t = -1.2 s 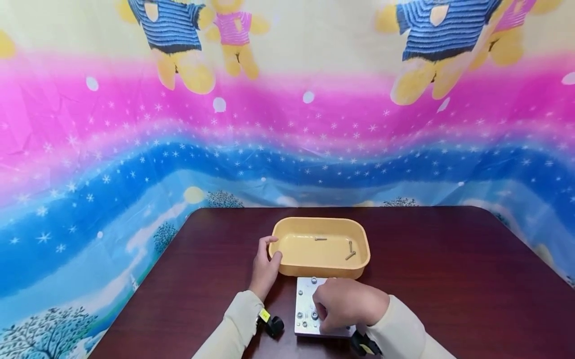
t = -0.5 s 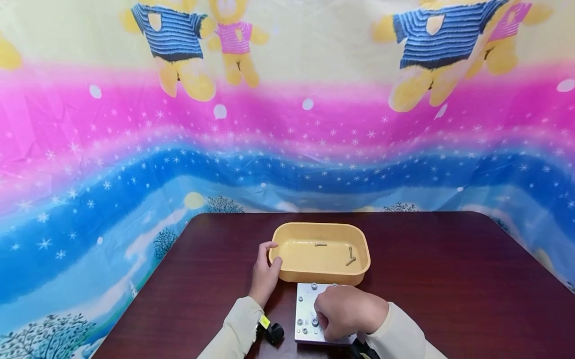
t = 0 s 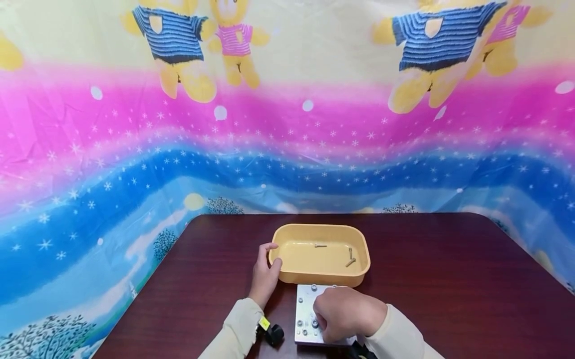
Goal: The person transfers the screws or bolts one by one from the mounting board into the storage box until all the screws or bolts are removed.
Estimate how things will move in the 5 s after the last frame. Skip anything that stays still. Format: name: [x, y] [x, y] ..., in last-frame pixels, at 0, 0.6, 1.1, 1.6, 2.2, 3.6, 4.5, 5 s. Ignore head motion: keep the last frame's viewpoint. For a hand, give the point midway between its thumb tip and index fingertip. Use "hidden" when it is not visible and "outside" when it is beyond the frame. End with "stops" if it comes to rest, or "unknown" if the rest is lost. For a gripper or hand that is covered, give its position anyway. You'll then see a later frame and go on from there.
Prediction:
silver screw: hidden hidden hidden [323, 311] [326, 274] [330, 262] [328, 258] [322, 266]
right hand: [334, 336] [333, 332] [331, 324] [331, 314] [329, 280] [333, 264] [330, 258] [331, 259]

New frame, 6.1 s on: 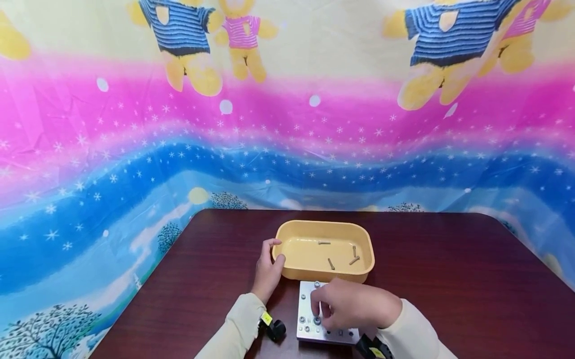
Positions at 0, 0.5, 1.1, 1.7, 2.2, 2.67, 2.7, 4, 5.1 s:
small silver screw: [307, 328] [307, 328] [307, 328] [307, 328] [307, 329] [306, 328] [306, 329] [305, 308] [329, 256]
right hand: [323, 324] [321, 328] [316, 327] [312, 332] [313, 333] [312, 330] [312, 329] [309, 306] [331, 257]

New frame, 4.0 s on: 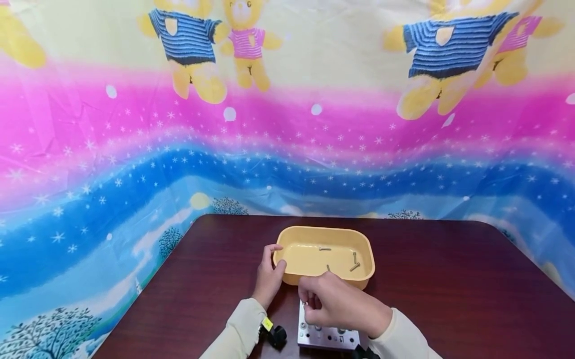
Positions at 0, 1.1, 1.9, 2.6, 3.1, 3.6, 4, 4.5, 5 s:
small silver screw: [306, 312] [330, 261] [339, 259] hidden hidden hidden hidden [357, 264] [357, 264]
right hand: [311, 310] [332, 262] [340, 261] [340, 258] [340, 257] [333, 262] [327, 290] [313, 319] [307, 328]

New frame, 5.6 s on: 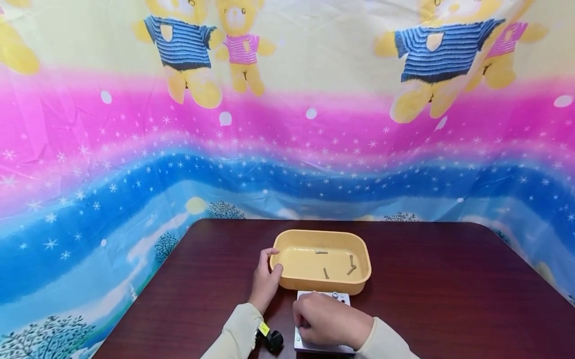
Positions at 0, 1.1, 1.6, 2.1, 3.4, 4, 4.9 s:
short silver screw: [299, 328] [297, 326] [296, 324] [299, 313] [337, 264] [338, 265] [335, 269]
right hand: [305, 332] [302, 329] [301, 326] [302, 315] [341, 264] [340, 266] [340, 261]

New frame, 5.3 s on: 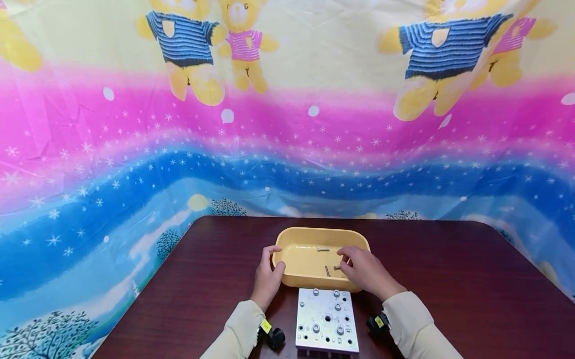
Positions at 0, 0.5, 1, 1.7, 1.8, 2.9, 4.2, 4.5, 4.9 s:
short silver screw: [337, 267] [352, 277] [352, 277] [352, 277] [352, 277] [352, 277] hidden hidden hidden
long silver screw: [302, 303] [302, 303] [302, 303] [302, 303] [302, 303] [303, 302] [301, 299] [299, 295] [301, 287]
right hand: [342, 260] [341, 259] [330, 264] [305, 305] [305, 309] [306, 305] [304, 301] [302, 299] [308, 291]

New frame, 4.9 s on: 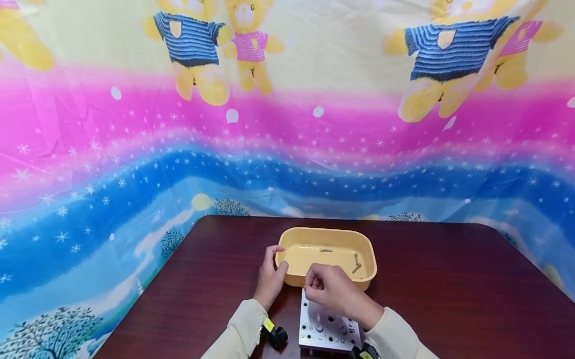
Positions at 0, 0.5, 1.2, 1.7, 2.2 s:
long silver screw: [305, 287] [335, 258] [341, 259] [338, 273] [338, 273]
right hand: [312, 291] [340, 262] [349, 262] stops

